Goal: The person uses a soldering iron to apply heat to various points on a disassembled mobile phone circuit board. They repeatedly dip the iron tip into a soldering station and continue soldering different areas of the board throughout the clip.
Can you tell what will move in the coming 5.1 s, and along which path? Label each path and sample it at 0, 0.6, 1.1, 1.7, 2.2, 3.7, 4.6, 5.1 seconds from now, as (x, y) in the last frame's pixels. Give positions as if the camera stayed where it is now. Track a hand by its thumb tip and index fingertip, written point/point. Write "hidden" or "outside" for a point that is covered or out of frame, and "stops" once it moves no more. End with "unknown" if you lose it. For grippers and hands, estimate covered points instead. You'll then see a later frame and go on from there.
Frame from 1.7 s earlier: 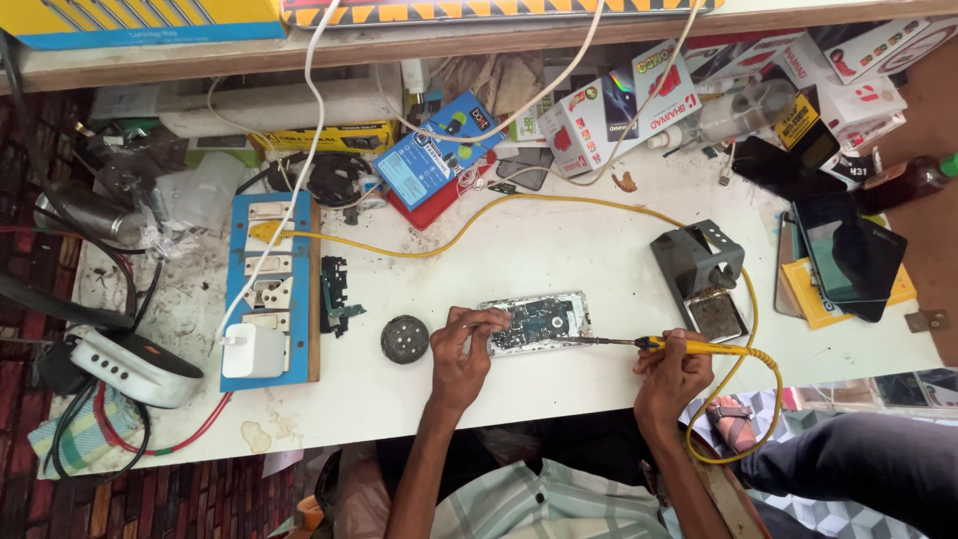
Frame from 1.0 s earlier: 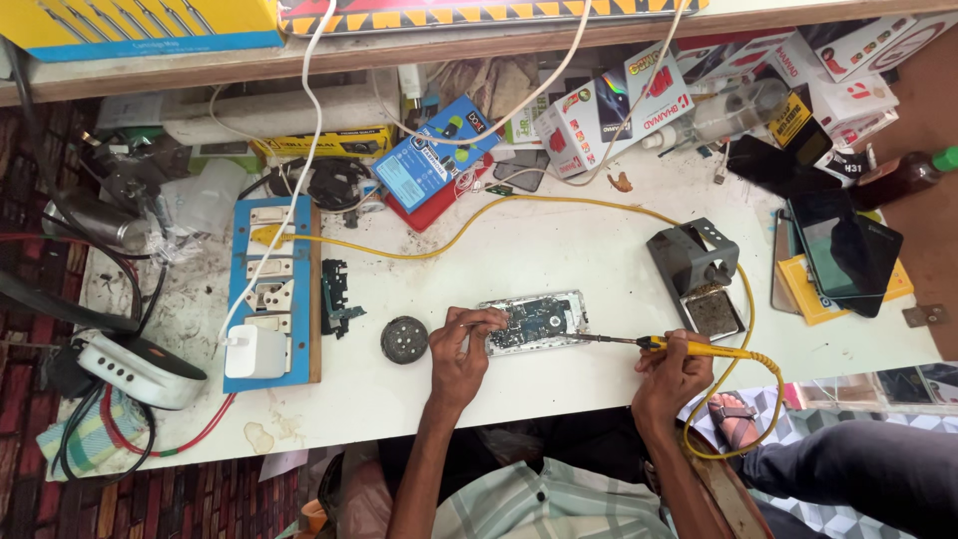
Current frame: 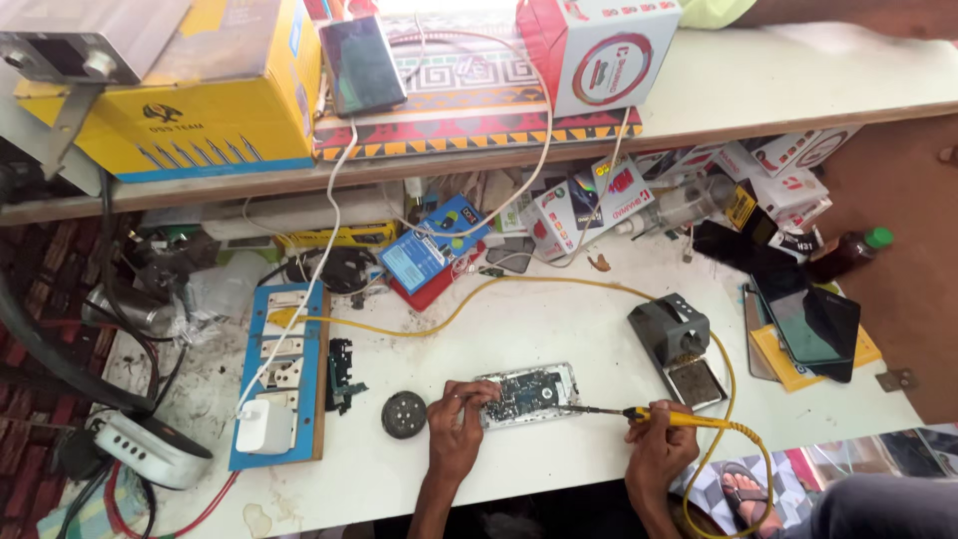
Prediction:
yellow soldering iron: (647, 415) (643, 408) (642, 408) (644, 407) (649, 412) (635, 465) (615, 471) (620, 471)
round dark tin: (403, 415) (403, 415) (403, 415) (403, 415) (403, 415) (534, 430) (519, 445) (510, 446)
left hand: (479, 390)/(492, 388) (477, 390)/(488, 389) (474, 390)/(487, 386) (478, 388)/(489, 387) (435, 416)/(443, 406) (541, 445)/(512, 421) (538, 466)/(495, 428) (534, 468)/(485, 434)
right hand: (660, 401)/(652, 404) (657, 397)/(650, 399) (655, 394)/(646, 397) (658, 395)/(650, 396) (664, 401)/(655, 401) (647, 467)/(665, 465) (634, 456)/(634, 457) (632, 462)/(639, 465)

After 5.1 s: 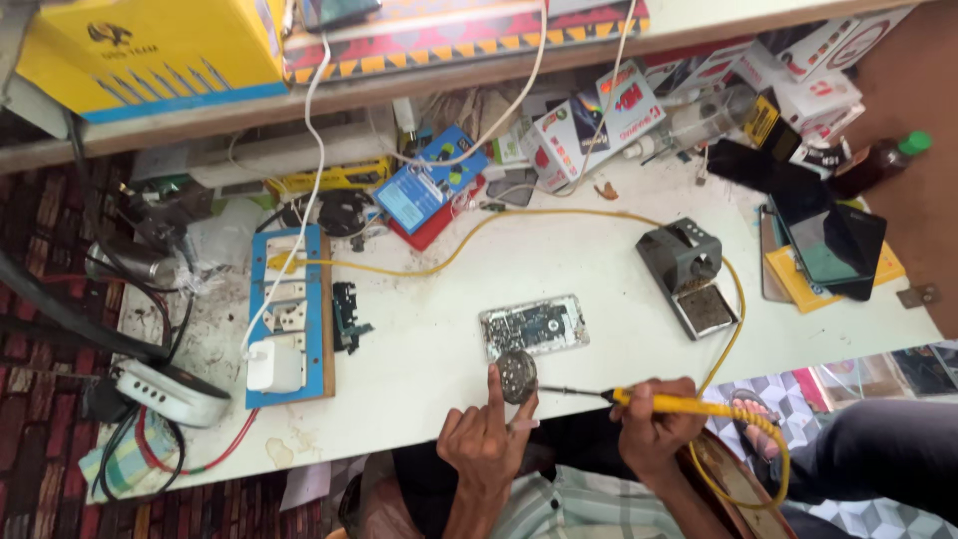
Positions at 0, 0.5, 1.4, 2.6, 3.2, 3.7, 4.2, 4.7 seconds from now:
yellow soldering iron: (629, 397) (628, 390) (676, 346) (664, 340) (654, 328) (650, 327) (645, 328) (635, 331)
disassembled phone: (534, 328) (534, 328) (534, 328) (512, 340) (524, 338) stops
round dark tin: (515, 376) (513, 377) (433, 373) (421, 369) stops
metal tweezers: (501, 427) (503, 431) hidden hidden (501, 360) (483, 344) (480, 325) (484, 327)
left hand: (541, 397)/(490, 365) (534, 391)/(490, 369) (463, 382)/(407, 379) (505, 343)/(442, 348) (514, 356)/(514, 360) (441, 330)/(464, 329) (465, 306)/(480, 303) (469, 316)/(485, 323)
right hand: (641, 387)/(648, 390) (640, 382)/(647, 386) (704, 336)/(692, 341) (687, 324)/(678, 336) (674, 312)/(664, 322) (674, 313)/(664, 321) (664, 310)/(655, 318) (647, 315)/(645, 323)

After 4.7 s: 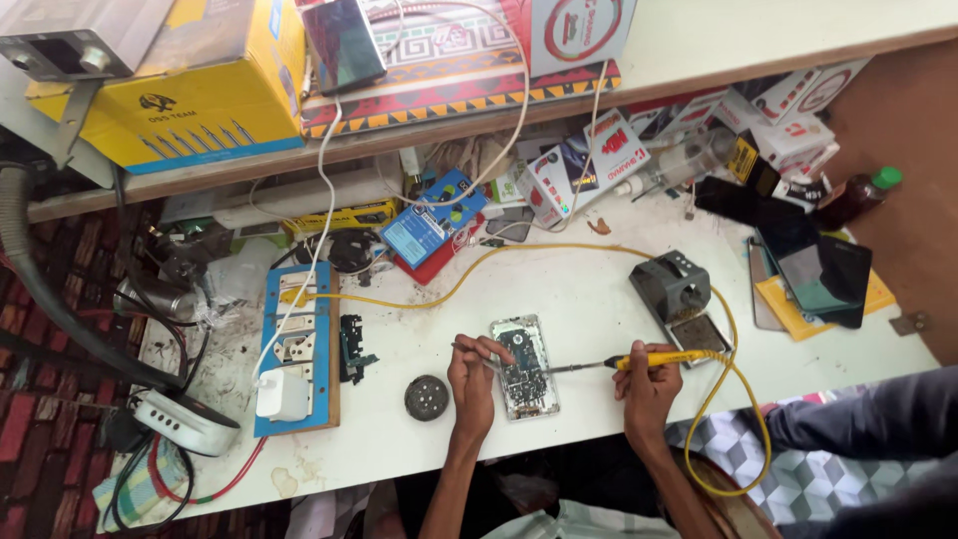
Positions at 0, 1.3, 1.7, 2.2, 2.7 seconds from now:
left hand: (467, 347)/(483, 354) (481, 366)/(487, 356) stops

